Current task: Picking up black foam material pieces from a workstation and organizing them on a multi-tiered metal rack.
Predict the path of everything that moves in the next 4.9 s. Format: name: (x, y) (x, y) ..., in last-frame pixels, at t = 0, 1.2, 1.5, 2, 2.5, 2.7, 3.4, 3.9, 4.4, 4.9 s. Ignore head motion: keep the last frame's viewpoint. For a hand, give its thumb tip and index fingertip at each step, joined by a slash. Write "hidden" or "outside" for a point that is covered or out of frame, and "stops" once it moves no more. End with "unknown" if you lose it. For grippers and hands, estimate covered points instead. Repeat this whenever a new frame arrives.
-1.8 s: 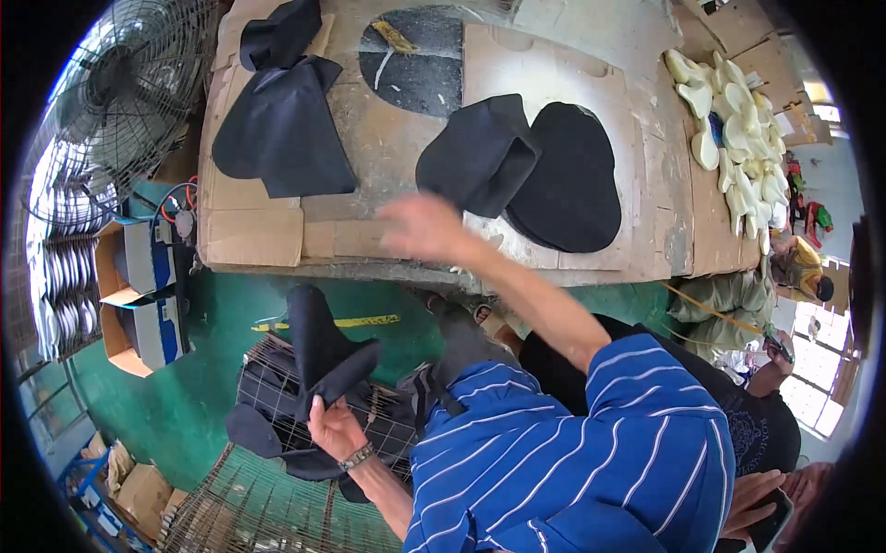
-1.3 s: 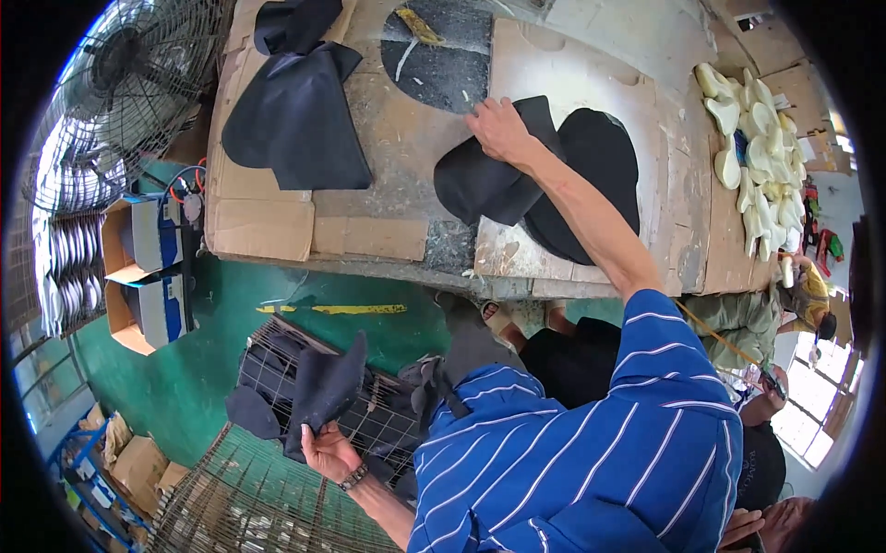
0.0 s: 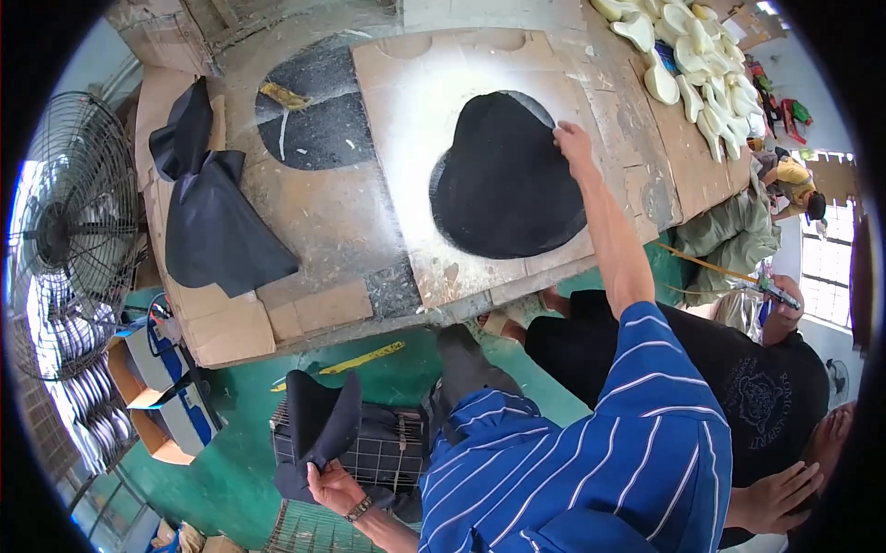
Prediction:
black foam piece: (323, 418) (340, 412) (338, 408) (344, 406) (345, 421) (347, 436) (409, 504) (433, 513) (429, 456) (431, 465)
left hand: (305, 467)/(310, 457) (319, 456)/(320, 445) (321, 453)/(319, 443) (326, 449)/(322, 438) (332, 471)/(332, 461) (341, 484)/(334, 474) (424, 531)/(419, 529) (459, 529)/(459, 529) (454, 452)/(459, 447) (457, 453)/(461, 472)
right hand: (558, 129)/(563, 118) (536, 130)/(550, 111) (538, 136)/(551, 95) (541, 123)/(535, 105) (393, 288)/(384, 265) (371, 363)/(371, 347) (382, 490)/(376, 485) (408, 524)/(398, 515) (413, 452)/(411, 445) (400, 450)/(398, 438)

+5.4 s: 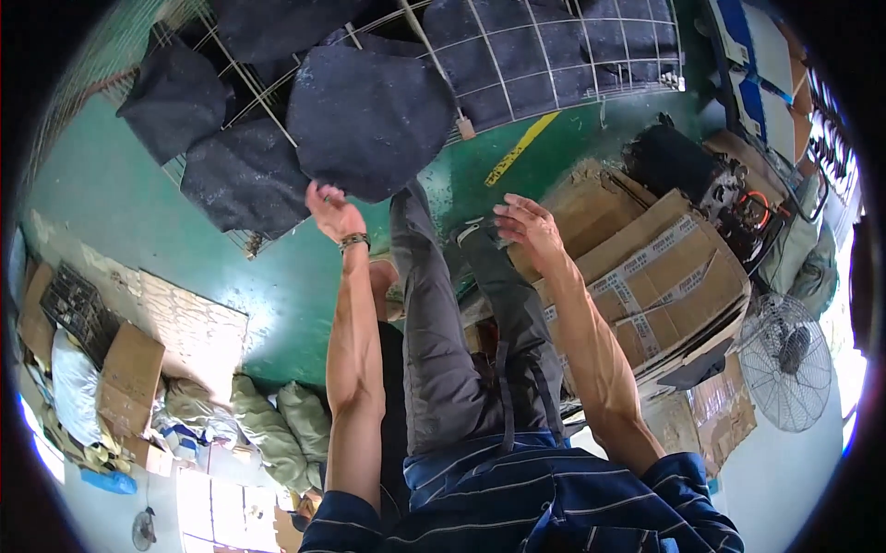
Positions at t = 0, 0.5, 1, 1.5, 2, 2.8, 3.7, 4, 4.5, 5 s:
black foam piece: (557, 444) (557, 444) (557, 444) (557, 444) (554, 448) (617, 481) (816, 427) (825, 385) (795, 388) (806, 366)
left hand: (326, 191)/(316, 181) (388, 197)/(368, 188) (479, 219)/(465, 203) (670, 238)/(670, 213) (616, 425)/(618, 414) (633, 467)/(626, 464) unknown
right hand: (512, 206)/(507, 198) (642, 310)/(631, 290) (651, 403)/(647, 389) (557, 446)/(551, 445) (548, 439)/(547, 440) (626, 483)/(626, 479) (757, 371)/(730, 341) (770, 292)/(733, 285) (747, 231)/(725, 212) (773, 239)/(743, 232)

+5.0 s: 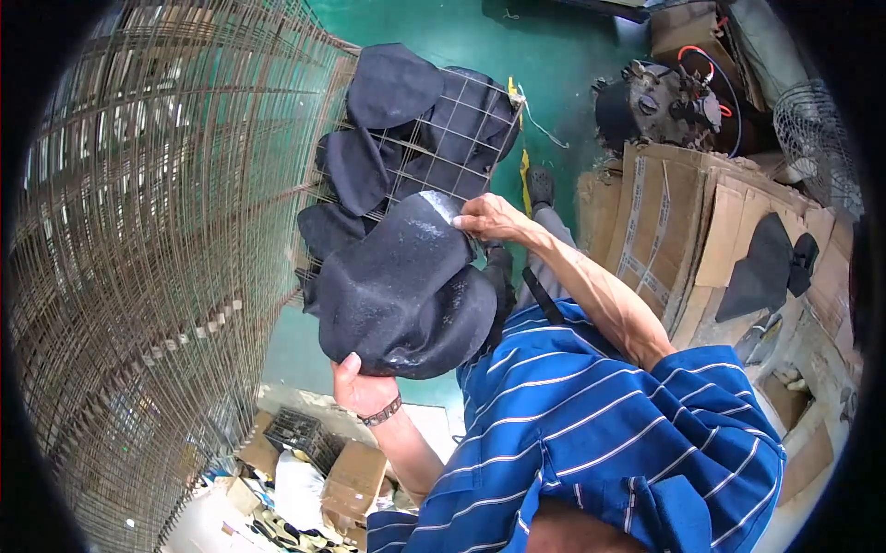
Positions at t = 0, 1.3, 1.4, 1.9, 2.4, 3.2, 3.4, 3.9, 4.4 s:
black foam piece: (406, 290) (409, 278) (410, 277) (388, 253) (409, 220) (443, 204) stops
left hand: (350, 361)/(339, 313) (355, 325)/(357, 288) (356, 326)/(360, 289) (357, 280)/(363, 257) (428, 251)/(425, 247) (452, 230)/(452, 231) (436, 236)/(441, 234) (438, 241)/(440, 246) (544, 273)/(536, 265)
right hand: (455, 221)/(467, 226) (516, 199)/(481, 213) (523, 196)/(489, 215) (520, 212)/(501, 244) (520, 202)/(512, 223) (534, 227)/(526, 236) (547, 246)/(537, 252) (626, 326)/(622, 319) (665, 409)/(669, 416)

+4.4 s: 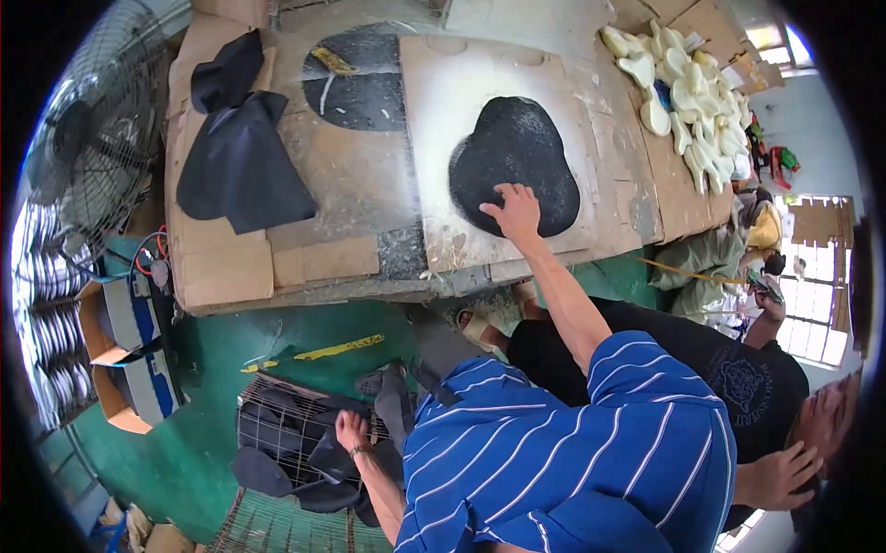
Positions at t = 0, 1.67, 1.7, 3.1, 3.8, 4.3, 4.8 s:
black foam piece: (516, 163) (298, 307) (292, 328) (222, 457) (269, 426) (269, 434) (269, 434)
left hand: (344, 411)/(344, 409) (273, 355)/(288, 335) (270, 371)/(284, 356) (233, 497)/(229, 490) (297, 450)/(291, 460) (291, 464)/(291, 457) outside
right hand: (488, 205)/(501, 191) (289, 356)/(280, 349) (285, 380)/(278, 375) (195, 427)/(196, 422) (267, 402)/(280, 398) (282, 388)/(288, 375) (275, 376)/(278, 363)

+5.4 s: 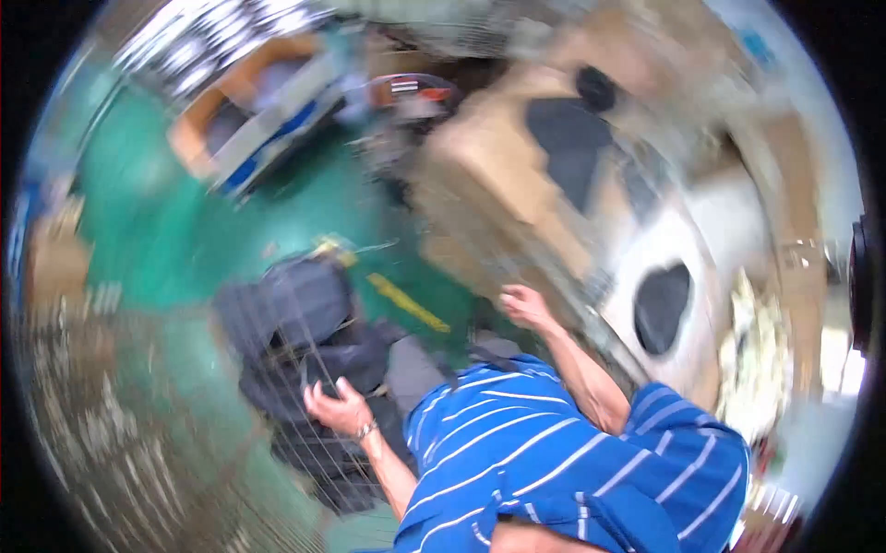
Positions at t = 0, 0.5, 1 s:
left hand: (339, 380)/(317, 383) (451, 310)/(439, 295) (651, 329)/(662, 327)
right hand: (505, 298)/(503, 292) (658, 321)/(665, 321) (664, 318)/(664, 319)

